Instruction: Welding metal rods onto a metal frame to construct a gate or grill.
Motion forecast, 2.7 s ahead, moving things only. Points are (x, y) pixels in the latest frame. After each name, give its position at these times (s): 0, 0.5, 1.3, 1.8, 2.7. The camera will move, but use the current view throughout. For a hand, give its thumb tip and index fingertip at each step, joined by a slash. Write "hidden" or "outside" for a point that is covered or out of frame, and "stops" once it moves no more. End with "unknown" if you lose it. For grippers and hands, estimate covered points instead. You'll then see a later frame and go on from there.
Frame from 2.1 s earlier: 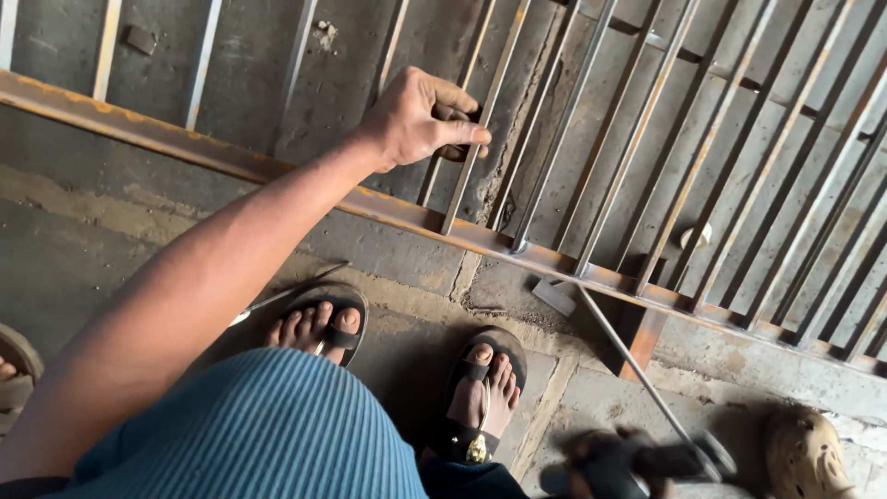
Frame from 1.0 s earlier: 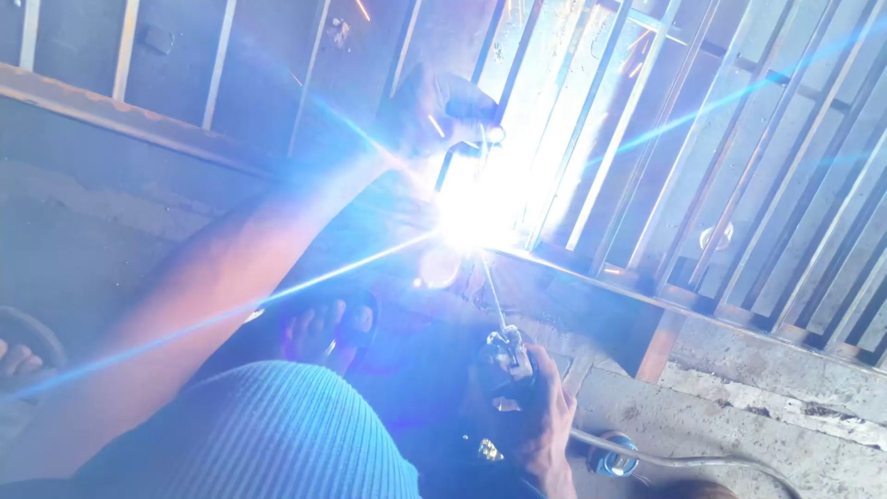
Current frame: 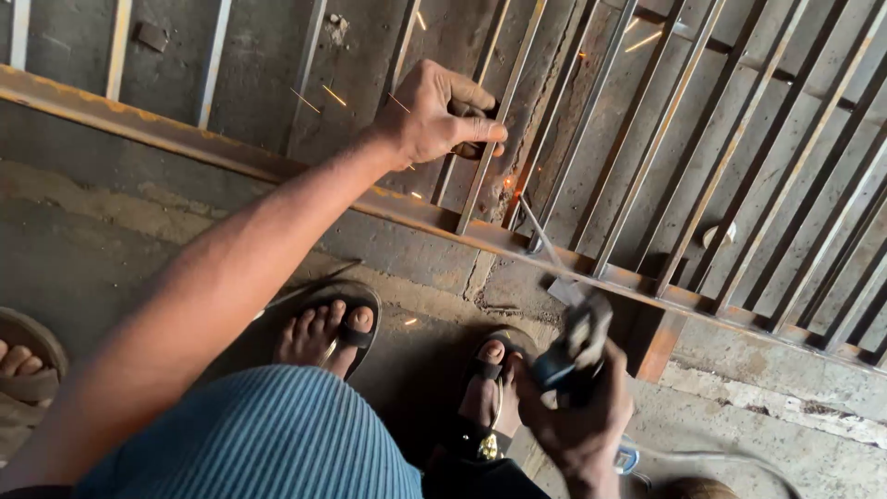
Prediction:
welding electrode holder with electrode: (575, 347) (492, 367) (477, 369) (488, 362) (509, 340)
thin square metal rod: (502, 114) (517, 66) (517, 40) (513, 42) outside
left hand: (498, 133)/(487, 120) (496, 128)/(499, 117) (478, 141)/(478, 124) (479, 151)/(471, 125) (477, 150)/(472, 139)
right hand: (522, 368)/(567, 336) (478, 391)/(522, 345) (480, 401)/(509, 350) (509, 405)/(526, 338) (498, 385)/(518, 329)

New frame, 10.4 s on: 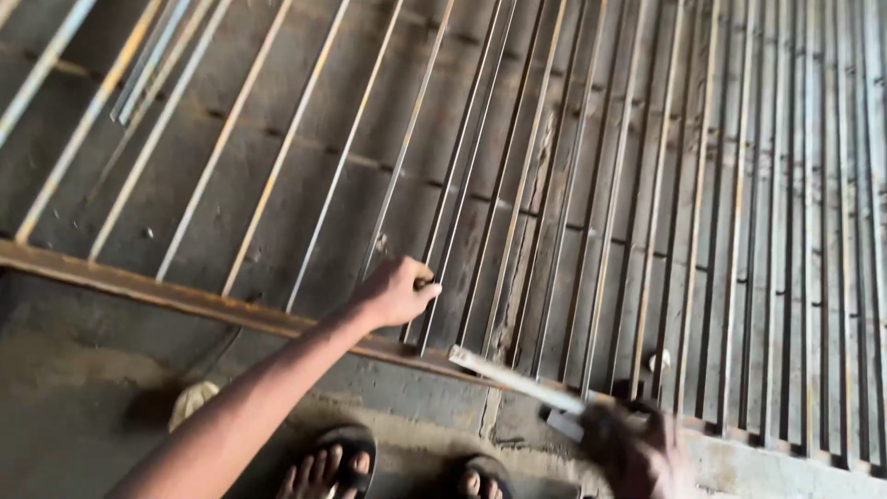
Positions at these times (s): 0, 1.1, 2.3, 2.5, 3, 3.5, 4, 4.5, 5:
blue tape measure: hidden (599, 380) (589, 383) (586, 382) (575, 394) outside outside stops
small flat metal plate: (564, 426) (564, 426) (564, 426) (564, 426) (564, 426) (564, 426) (513, 466) (437, 339) (430, 336)
thin square metal rod: (468, 173) (450, 261) (435, 300) (435, 302) (434, 301) (437, 297) (429, 288) stops
left hand: (440, 288)/(429, 282) (440, 312)/(434, 301) (431, 315)/(430, 304) (431, 316)/(428, 306) (428, 315)/(425, 308) (432, 314)/(430, 311) (432, 313)/(430, 307) (437, 315)/(426, 320) (439, 314)/(435, 309)

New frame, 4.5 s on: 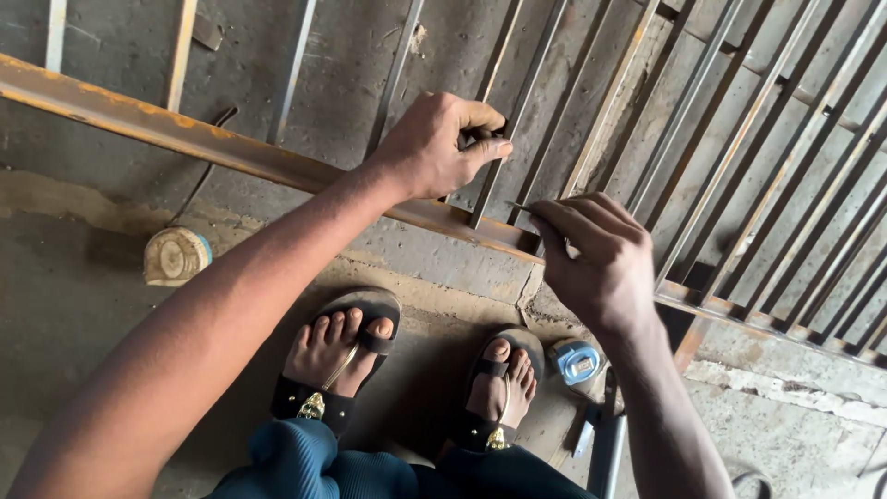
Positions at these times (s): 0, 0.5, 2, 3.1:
small flat metal plate: (520, 207) (509, 200) (503, 214) (509, 213)
thin square metal rod: (517, 114) (521, 117) (534, 84) outside
left hand: (506, 148)/(486, 150) (511, 149)/(504, 137) (510, 152)/(504, 130) (506, 160)/(496, 129)
right hand: (539, 218)/(532, 208) (531, 209)/(523, 191) (532, 228)/(508, 203) (536, 230)/(514, 213)

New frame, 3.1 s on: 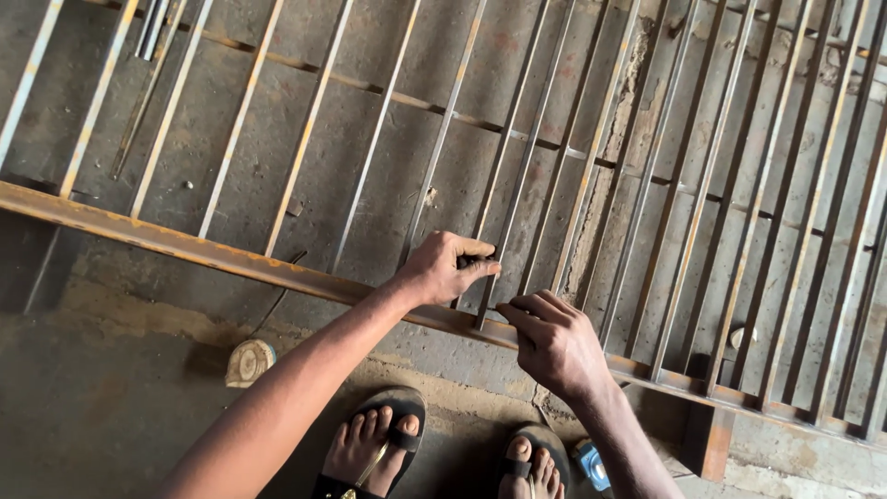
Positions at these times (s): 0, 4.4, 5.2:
small flat metal plate: (499, 309) (445, 443) (445, 443)
thin square metal rod: (527, 161) (520, 130) (512, 157)
left hand: (497, 272)/(490, 250) (508, 199)/(481, 183) (503, 211)/(485, 196)

